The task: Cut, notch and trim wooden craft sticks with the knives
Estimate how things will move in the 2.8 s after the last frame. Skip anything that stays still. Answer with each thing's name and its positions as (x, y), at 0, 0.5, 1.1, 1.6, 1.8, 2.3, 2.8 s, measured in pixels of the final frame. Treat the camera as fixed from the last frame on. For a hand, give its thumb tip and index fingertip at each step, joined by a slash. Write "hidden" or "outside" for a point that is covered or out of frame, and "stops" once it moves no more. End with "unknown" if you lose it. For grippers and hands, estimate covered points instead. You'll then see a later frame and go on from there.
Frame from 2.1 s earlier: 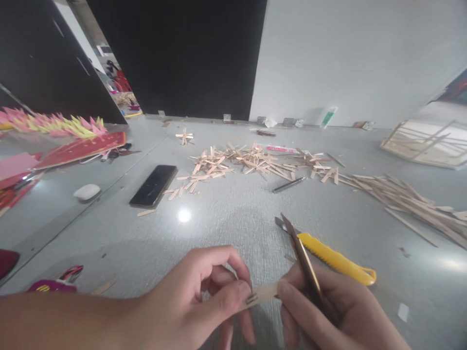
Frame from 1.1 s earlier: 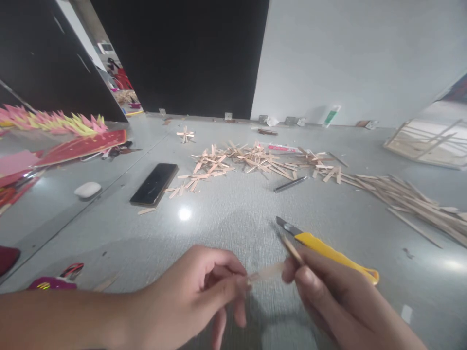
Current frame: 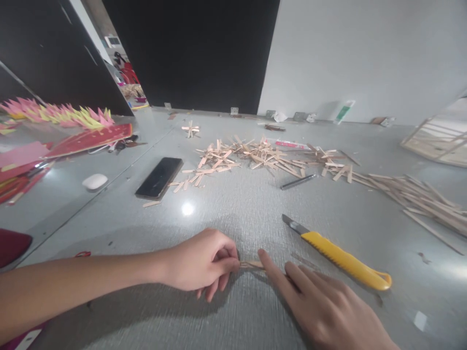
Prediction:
slim metal craft knife: (261, 272) (259, 273) (271, 275) (293, 280) (279, 280) (276, 273) (272, 274)
left hand: (249, 267)/(229, 278) (244, 272)/(229, 280) (242, 269)/(227, 286) (241, 259)/(233, 273) stops
right hand: (304, 291)/(265, 258) (298, 290)/(261, 257) (293, 296)/(258, 263) (309, 296)/(273, 260) (296, 290)/(265, 258) (290, 287)/(262, 259) (286, 281)/(261, 255)

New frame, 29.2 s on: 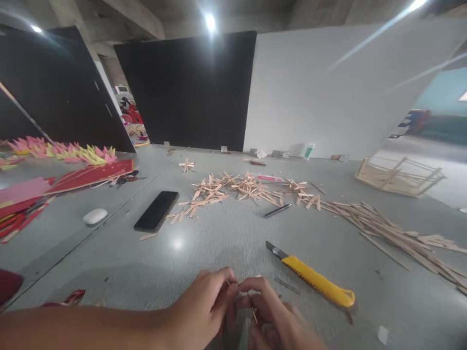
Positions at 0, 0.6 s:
notched wooden craft stick: (239, 290) (239, 261)
slim metal craft knife: (255, 319) (256, 286)
left hand: (242, 284)/(236, 307) (230, 270)/(224, 302)
right hand: (257, 334)/(240, 297) (274, 307)/(258, 284)

